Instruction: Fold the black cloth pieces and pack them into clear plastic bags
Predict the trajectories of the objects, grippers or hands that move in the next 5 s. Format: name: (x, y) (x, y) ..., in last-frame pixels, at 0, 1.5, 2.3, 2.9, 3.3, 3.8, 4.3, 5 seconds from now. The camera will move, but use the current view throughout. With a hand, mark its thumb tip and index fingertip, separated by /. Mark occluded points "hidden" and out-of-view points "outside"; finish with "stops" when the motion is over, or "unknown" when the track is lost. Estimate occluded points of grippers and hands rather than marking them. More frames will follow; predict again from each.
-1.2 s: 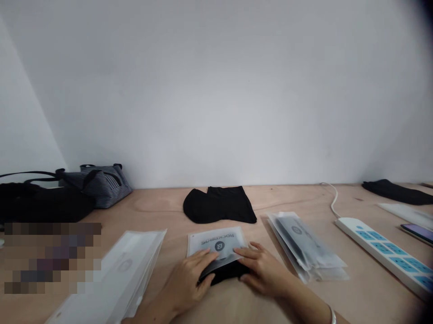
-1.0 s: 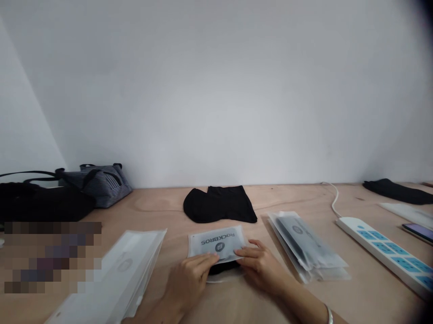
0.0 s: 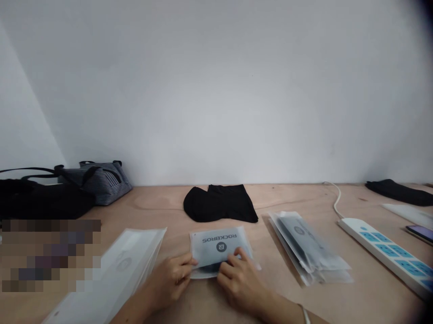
clear plastic zip bag: (221, 249) (291, 219) (311, 236) stops
black cloth piece: (221, 203) (221, 203) (220, 203) (222, 239) (224, 270) (223, 274) (226, 287) (222, 263)
left hand: (188, 273)/(186, 290) (194, 243)/(199, 234) (210, 229)/(210, 221) (193, 268)/(201, 273) (211, 273)/(215, 248) outside/(191, 319) (177, 298)/(168, 305) (211, 256)/(212, 240)
right hand: (222, 279)/(223, 284) (285, 232)/(269, 212) (239, 228)/(236, 224) (260, 278)/(261, 285) (242, 268)/(238, 243) outside/(262, 301) (303, 311)/(279, 302) (240, 257)/(235, 243)

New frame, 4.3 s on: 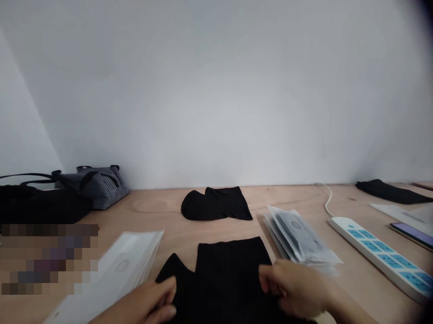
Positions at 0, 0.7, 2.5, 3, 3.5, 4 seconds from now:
black cloth piece: (220, 283) (217, 262) (234, 256) (210, 259) (217, 253) (220, 252)
left hand: (174, 295)/(166, 302) (207, 256)/(208, 241) (223, 286)/(221, 248) (203, 300)/(191, 250) (211, 291)/(210, 238) (218, 276)/(223, 247)
right hand: (291, 303)/(269, 296) (235, 256)/(230, 243) (257, 252)/(260, 228) (206, 248)/(208, 225) (235, 269)/(213, 245) (237, 271)/(227, 257)

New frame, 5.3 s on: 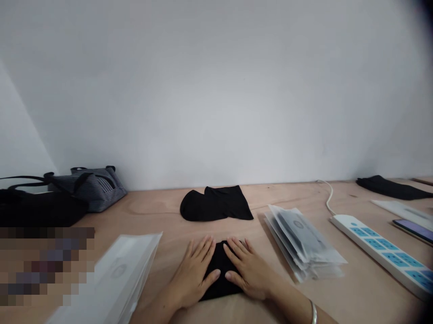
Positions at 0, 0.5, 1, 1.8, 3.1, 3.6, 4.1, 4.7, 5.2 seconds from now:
black cloth piece: (220, 269) (233, 256) (233, 255) (233, 250) (230, 291) (223, 271) (221, 267) (219, 263) (218, 254)
clear plastic zip bag: (112, 279) (112, 279) (148, 275) (200, 268) (210, 255) (207, 249) (212, 248) (215, 252) (216, 253)
left hand: (217, 272)/(218, 243) (168, 250)/(164, 247) unknown
right hand: (228, 277)/(223, 247) (236, 251)/(245, 250) (230, 294)/(224, 246) (227, 266)/(222, 246) outside/(228, 274) (228, 282)/(224, 261) (236, 272)/(229, 260) (240, 261)/(235, 264) (190, 296)/(192, 280)

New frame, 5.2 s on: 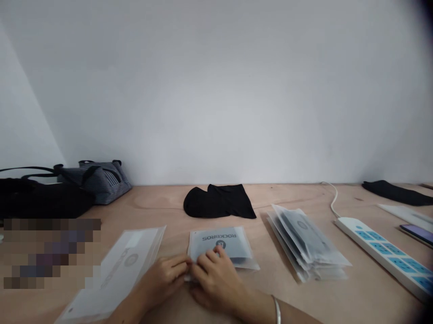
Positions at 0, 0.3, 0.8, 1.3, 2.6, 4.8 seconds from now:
black cloth piece: (221, 250) (223, 250) (226, 253) (230, 265) hidden hidden
clear plastic zip bag: (220, 248) (221, 247) (226, 253) (230, 267) (317, 231) (317, 231)
black cloth piece: (220, 202) (220, 202) (220, 202) (220, 202) (220, 202) (223, 283)
left hand: (183, 273)/(192, 276) (186, 269)/(189, 281) (189, 268)/(192, 279) (227, 275)/(228, 245) (216, 248)/(212, 232) (172, 300)/(175, 300)
right hand: (193, 289)/(195, 274) (192, 278)/(194, 279) (266, 281)/(267, 289) (236, 304)/(223, 250) (248, 229)/(246, 219) (301, 313)/(275, 300)

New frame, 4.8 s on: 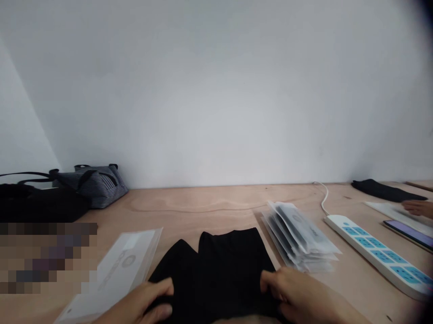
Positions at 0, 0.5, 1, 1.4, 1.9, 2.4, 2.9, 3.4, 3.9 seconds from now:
black cloth piece: (216, 276) (215, 249) (213, 250) (214, 251) (224, 248) (232, 246) (212, 244) (218, 247) (222, 252)
left hand: (170, 295)/(173, 295) (185, 233)/(186, 229) (196, 244)/(196, 232) (171, 255)/(173, 239) (202, 237)/(197, 216) (225, 269)/(227, 243) (197, 286)/(188, 244) (200, 281)/(190, 229) (222, 282)/(222, 241)
right hand: (289, 302)/(265, 293) (249, 232)/(242, 227) (225, 254)/(225, 237) (197, 265)/(201, 239) (223, 247)/(221, 232) (251, 249)/(257, 227) (218, 230)/(215, 211) (222, 265)/(208, 243) (228, 275)/(226, 244)

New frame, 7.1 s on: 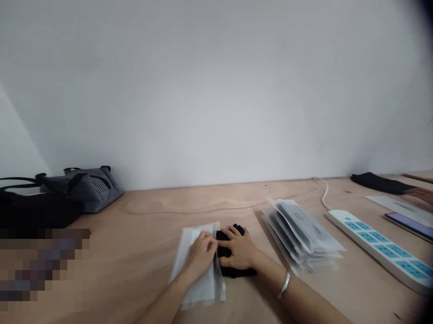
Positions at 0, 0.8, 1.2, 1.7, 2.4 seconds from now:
black cloth piece: (235, 251) (225, 279) (217, 269) (217, 262) (215, 261)
clear plastic zip bag: (198, 266) (203, 247) (204, 243) (208, 242) (208, 243)
left hand: (214, 240)/(217, 250) (215, 278)/(223, 255) (216, 279)/(223, 252) (207, 273)/(218, 250) (209, 271)/(216, 252)
right hand: (217, 265)/(213, 243) (239, 305)/(225, 257) (225, 274)/(221, 250) (232, 270)/(224, 249) (233, 264)/(224, 253)

